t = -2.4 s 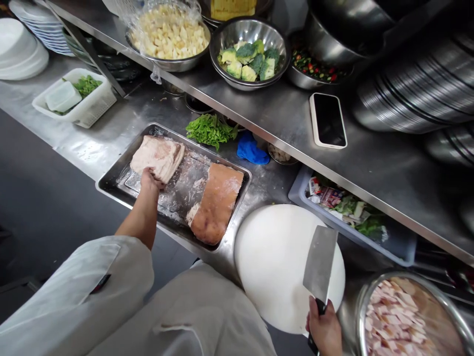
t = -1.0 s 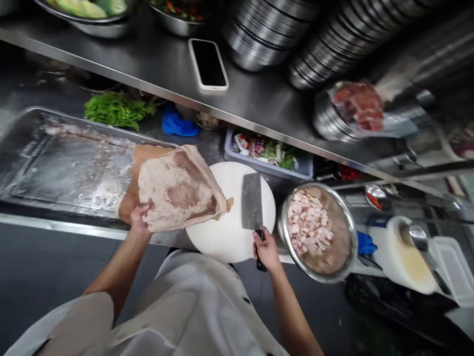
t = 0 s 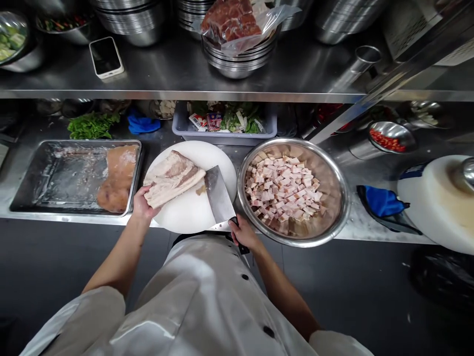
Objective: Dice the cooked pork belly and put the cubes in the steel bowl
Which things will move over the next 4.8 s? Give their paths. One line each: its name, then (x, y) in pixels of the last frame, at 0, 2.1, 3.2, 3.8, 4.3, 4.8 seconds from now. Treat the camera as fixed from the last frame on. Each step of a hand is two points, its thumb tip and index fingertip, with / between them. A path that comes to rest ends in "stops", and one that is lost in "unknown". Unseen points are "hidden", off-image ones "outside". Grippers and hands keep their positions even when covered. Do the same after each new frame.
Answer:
pale pork belly slab: (174, 179) hidden (193, 191) (187, 173) (175, 178) (177, 192)
black-handled cleaver: (220, 198) (232, 204) (224, 195) (214, 187) (209, 182) (218, 194)
right hand: (227, 221)/(230, 222) (238, 234)/(239, 227) (231, 226)/(232, 216) (216, 213)/(217, 211) (216, 213)/(218, 213) (227, 224)/(226, 218)

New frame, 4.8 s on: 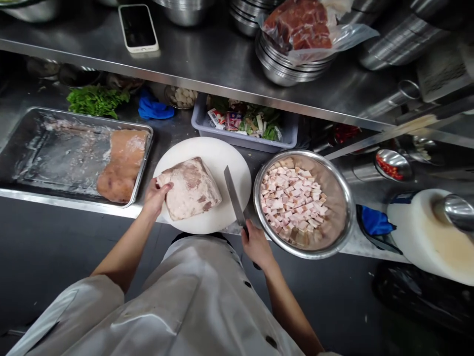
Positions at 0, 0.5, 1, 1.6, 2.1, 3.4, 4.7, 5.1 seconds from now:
black-handled cleaver: (235, 198) (207, 174) (196, 156) (189, 151) (210, 176) (202, 171) (195, 162) (207, 179)
left hand: (172, 183)/(164, 175) (198, 175)/(197, 167) (197, 176)/(198, 165) (193, 173)/(194, 166) (195, 175)/(196, 170) (196, 174)/(194, 169) (192, 172)/(193, 170) (192, 172)/(194, 171)
right hand: (243, 230)/(241, 223) (226, 211)/(221, 201) (211, 186)/(209, 179) (210, 180)/(207, 172) (225, 205)/(224, 194) (218, 207)/(215, 198) (218, 199)/(215, 187) (225, 211)/(223, 201)

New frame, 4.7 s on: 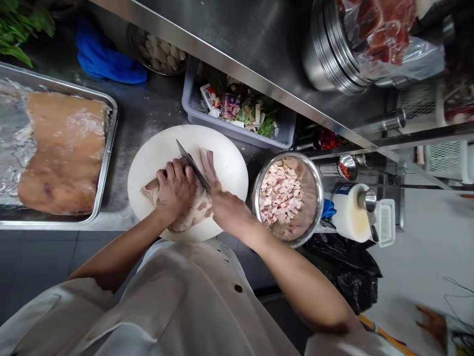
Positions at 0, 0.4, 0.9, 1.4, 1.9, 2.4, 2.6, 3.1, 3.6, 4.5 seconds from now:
black-handled cleaver: (193, 166) (202, 182) (195, 169) (195, 168) (201, 185) (193, 173) (188, 162) (180, 158) (172, 153) (197, 187)
right hand: (227, 215)/(219, 197) (228, 222)/(223, 208) (216, 206)/(212, 194) (217, 211)/(214, 196) (226, 228)/(221, 215) (219, 219)/(213, 207) (212, 208)/(205, 193) (202, 196)/(201, 187) (201, 193)/(196, 181) (217, 221)/(215, 215)

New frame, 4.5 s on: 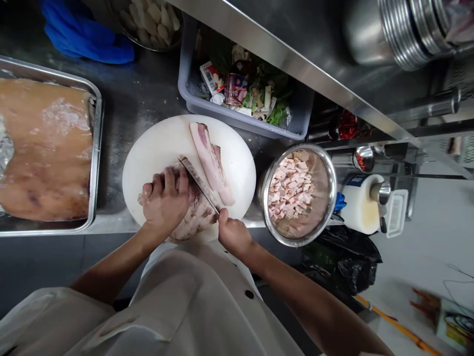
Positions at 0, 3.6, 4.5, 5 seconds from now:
black-handled cleaver: (201, 186) hidden (251, 207) (204, 196)
pork belly strip: hidden (283, 328) (200, 169) (201, 166)
left hand: (188, 190)/(185, 169) outside (201, 174)/(205, 163) (178, 185)/(175, 175)

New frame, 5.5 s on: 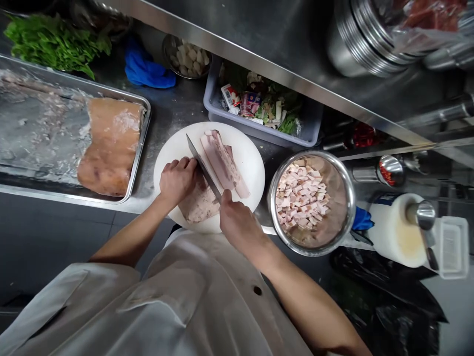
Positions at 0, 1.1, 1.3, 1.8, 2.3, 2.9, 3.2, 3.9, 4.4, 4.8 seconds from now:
black-handled cleaver: (204, 169) (193, 150) (191, 146) (218, 191) (213, 184) (205, 172) (215, 197) (195, 154) (211, 189) (216, 196)
right hand: (231, 211)/(223, 200) (211, 182)/(211, 180) (209, 183)/(207, 176) (244, 230)/(239, 217) (231, 217)/(231, 212) (230, 206)/(225, 194) (240, 239)/(233, 226) (217, 193)/(212, 188) (233, 227)/(228, 214) (240, 239)/(236, 225)

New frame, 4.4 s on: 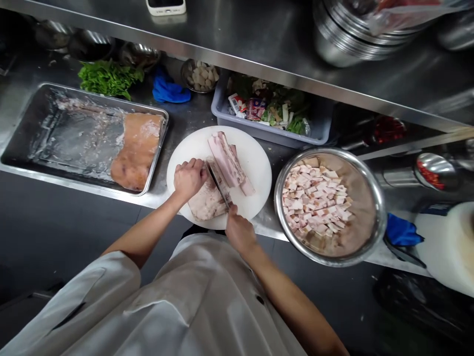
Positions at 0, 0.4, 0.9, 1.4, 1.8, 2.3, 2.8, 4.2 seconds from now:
black-handled cleaver: (217, 185) (222, 192) (213, 171) (207, 177) (217, 190) (213, 180) (203, 162) (200, 160)
right hand: (236, 221)/(233, 210) (244, 235)/(241, 222) (232, 221)/(230, 204) (228, 230)/(224, 211) (233, 238)/(235, 225) (234, 228)/(237, 223) (220, 195)/(228, 192) (158, 103)/(163, 101)

